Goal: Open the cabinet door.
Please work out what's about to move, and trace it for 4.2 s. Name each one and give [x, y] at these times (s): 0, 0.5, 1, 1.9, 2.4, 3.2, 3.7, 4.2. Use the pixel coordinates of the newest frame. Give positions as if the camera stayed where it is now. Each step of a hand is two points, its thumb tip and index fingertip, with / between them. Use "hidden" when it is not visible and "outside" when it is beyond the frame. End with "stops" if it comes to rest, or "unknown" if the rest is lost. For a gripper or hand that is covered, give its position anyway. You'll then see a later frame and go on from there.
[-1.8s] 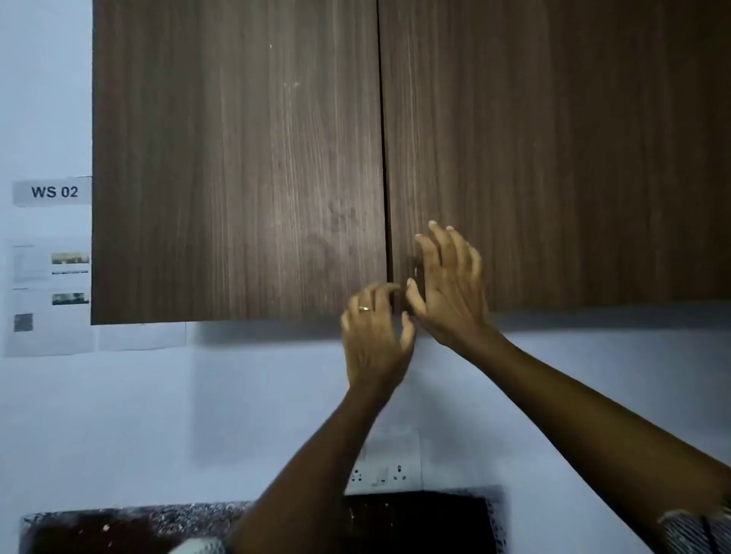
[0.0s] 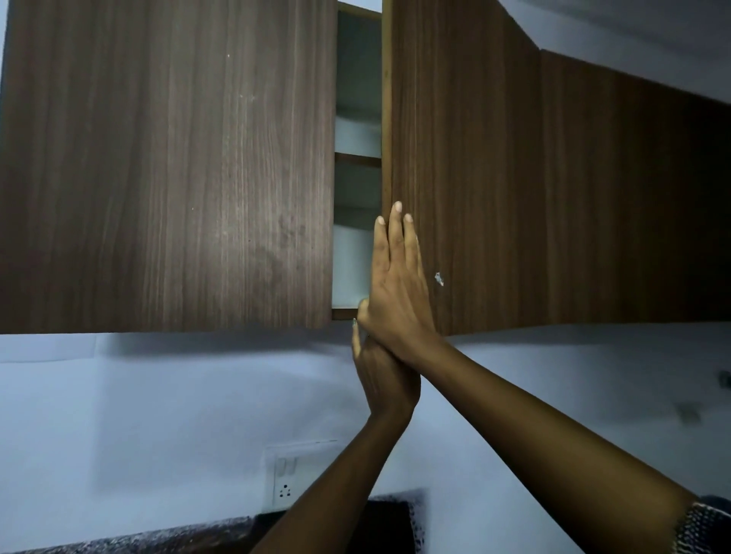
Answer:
wooden cabinet door: [463, 166] [527, 154] [607, 139] [700, 133] [721, 142] [537, 194] stops
wooden cabinet door: [171, 166] [171, 166] [171, 166] [171, 166] [171, 166] [171, 166] [167, 180] [175, 168]

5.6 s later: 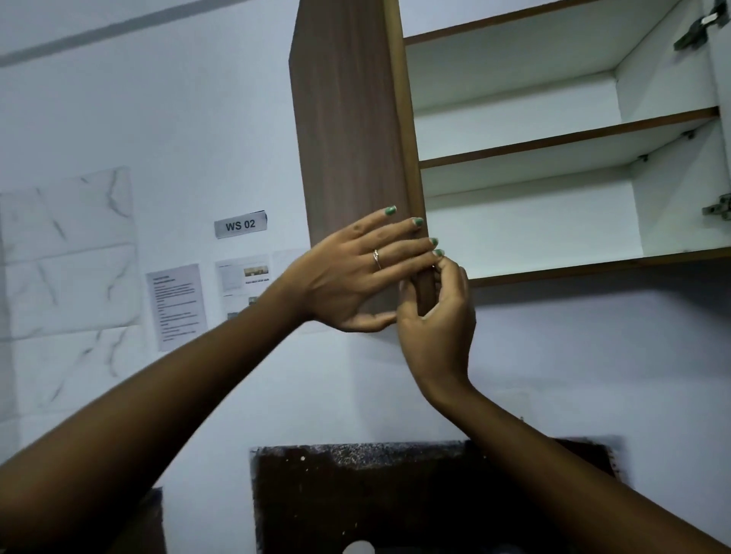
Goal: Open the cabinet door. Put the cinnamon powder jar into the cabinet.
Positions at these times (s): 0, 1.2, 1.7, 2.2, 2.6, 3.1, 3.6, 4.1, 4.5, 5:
wooden cabinet door: [354, 143] [232, 175] [228, 184] [285, 293] stops
steel-lidded cinnamon jar: hidden hidden hidden outside outside outside outside outside [532, 479] [509, 449]
left hand: [405, 303]/[428, 246] [122, 305]/[168, 281] [178, 312]/[220, 295] [459, 387]/[469, 350] [636, 546]/[622, 488] outside outside outside [538, 476]/[528, 467] [512, 453]/[505, 449]
right hand: [409, 283]/[423, 256] [170, 344]/[175, 296] [221, 364]/[212, 316] [464, 385]/[451, 372] [622, 535]/[607, 514] outside outside outside [567, 487]/[516, 503] [524, 475]/[532, 454]

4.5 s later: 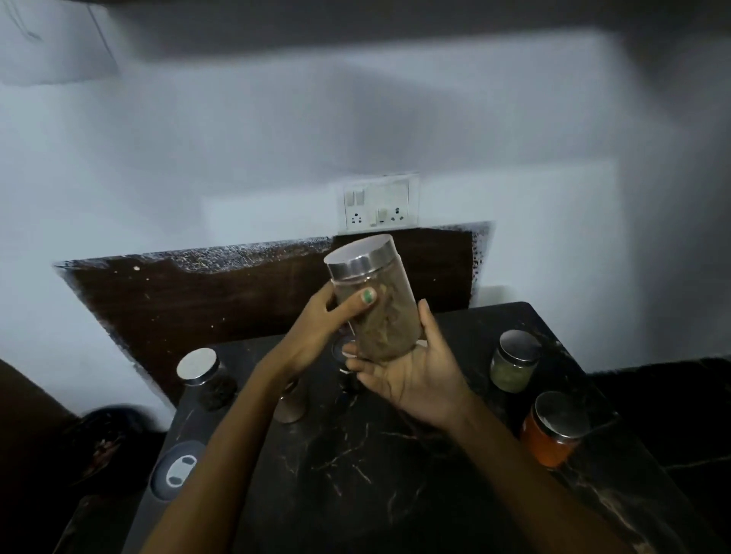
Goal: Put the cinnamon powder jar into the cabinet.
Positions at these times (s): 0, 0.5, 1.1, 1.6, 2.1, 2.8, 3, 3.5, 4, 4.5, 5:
steel-lidded cinnamon jar: [373, 298] [335, 273] [343, 265] [351, 250] [357, 176] outside outside outside outside outside outside
left hand: [378, 299]/[373, 281] [335, 282]/[337, 267] [325, 273]/[340, 250] [300, 251]/[327, 221] [295, 220]/[295, 157] outside outside outside outside [89, 41]/outside [404, 317]/[397, 272]
right hand: [415, 303]/[349, 325] [345, 314]/[371, 274] [320, 333]/[379, 244] [337, 325]/[399, 216] [321, 269]/[421, 142] outside outside outside outside [118, 59]/outside [431, 274]/[437, 234]

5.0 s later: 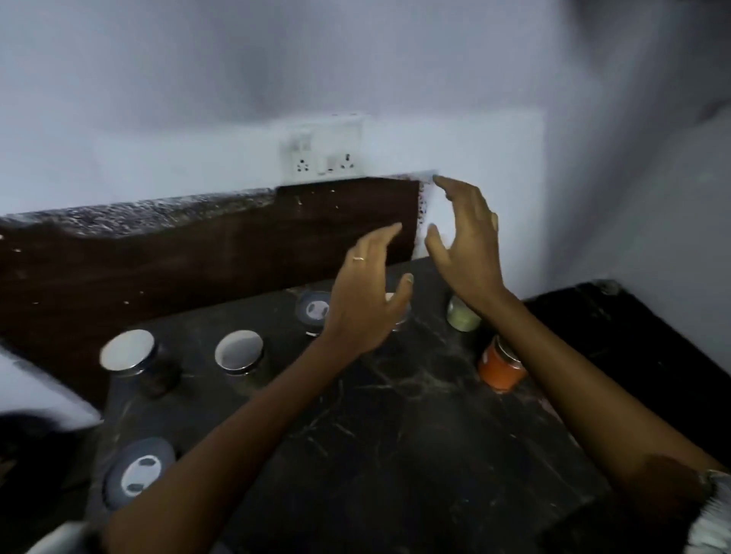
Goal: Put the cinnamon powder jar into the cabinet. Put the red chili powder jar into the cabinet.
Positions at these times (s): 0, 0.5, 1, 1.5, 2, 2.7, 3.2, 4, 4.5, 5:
red chili powder jar: [503, 364] [505, 358] [506, 362] [447, 300] [329, 217] [288, 128] [291, 117] [282, 28] outside outside
left hand: [408, 273]/[396, 224] [485, 372]/[465, 334] [514, 391]/[490, 351] [458, 319]/[438, 293] [359, 237]/[322, 204] [281, 139]/[287, 134] [219, 83]/[284, 96] [219, 68]/[205, 2] outside outside
right hand: [432, 225]/[437, 181] [501, 342]/[526, 313] [494, 379]/[516, 349] [430, 315]/[466, 290] [372, 222]/[352, 221] [264, 183]/[331, 135] [275, 185]/[333, 74] [235, 95]/outside unknown

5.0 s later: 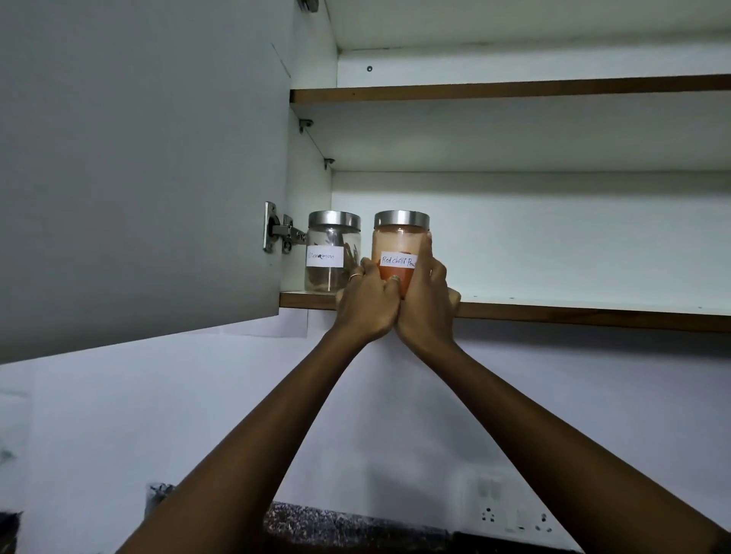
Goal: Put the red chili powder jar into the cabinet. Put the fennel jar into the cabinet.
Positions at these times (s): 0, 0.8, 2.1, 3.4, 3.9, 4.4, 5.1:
green fennel seed jar: outside outside outside outside [619, 523] [630, 499] [671, 509]
left hand: [392, 272]/[376, 267] [397, 296]/[376, 281] outside outside [569, 474]/[601, 499] [610, 487]/[574, 462] [606, 487]/[611, 463]
right hand: [388, 272]/[429, 229] [385, 297]/[434, 256] outside outside outside/[580, 537] outside/[622, 498] outside/[668, 469]

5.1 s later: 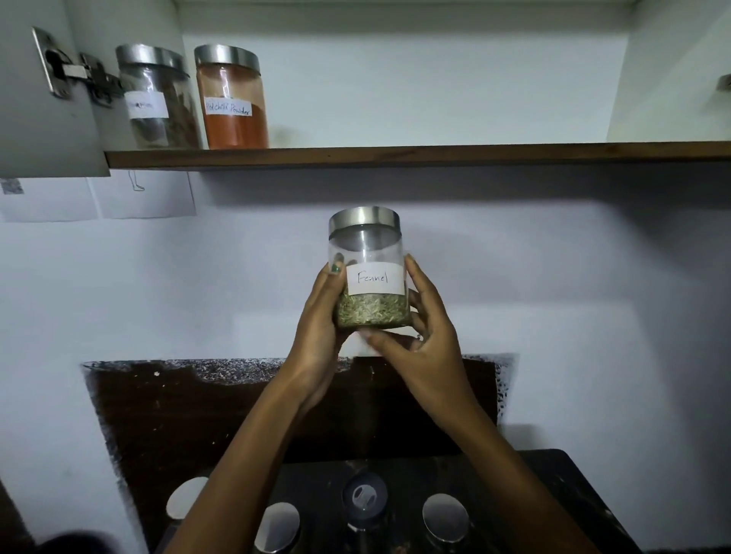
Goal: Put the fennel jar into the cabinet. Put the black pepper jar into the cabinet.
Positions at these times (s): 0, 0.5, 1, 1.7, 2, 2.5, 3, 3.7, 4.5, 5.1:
green fennel seed jar: [369, 268] [373, 260] [347, 155] [298, 85] [296, 89] [296, 91] [290, 94] hidden hidden hidden
steel-lidded black pepper jar: [445, 528] [445, 528] [445, 528] [445, 528] [445, 528] [445, 528] [445, 528] [445, 528] [442, 528] [421, 377]
left hand: [350, 268]/[369, 257] [346, 260]/[346, 228] [319, 166]/[323, 136] [295, 123]/[306, 113] [294, 132]/[296, 133] [295, 134]/[286, 129] [320, 242]/[326, 222] [397, 485]/[398, 453] [459, 536]/[422, 494] [435, 361]/[406, 346]
right hand: [360, 329]/[406, 255] [365, 323]/[417, 250] [336, 226]/[403, 153] [300, 137]/[342, 89] [307, 134]/[330, 123] [307, 136]/[334, 129] [355, 242]/[348, 223] [455, 489]/[448, 471] [442, 547]/[453, 524] [434, 384]/[440, 368]

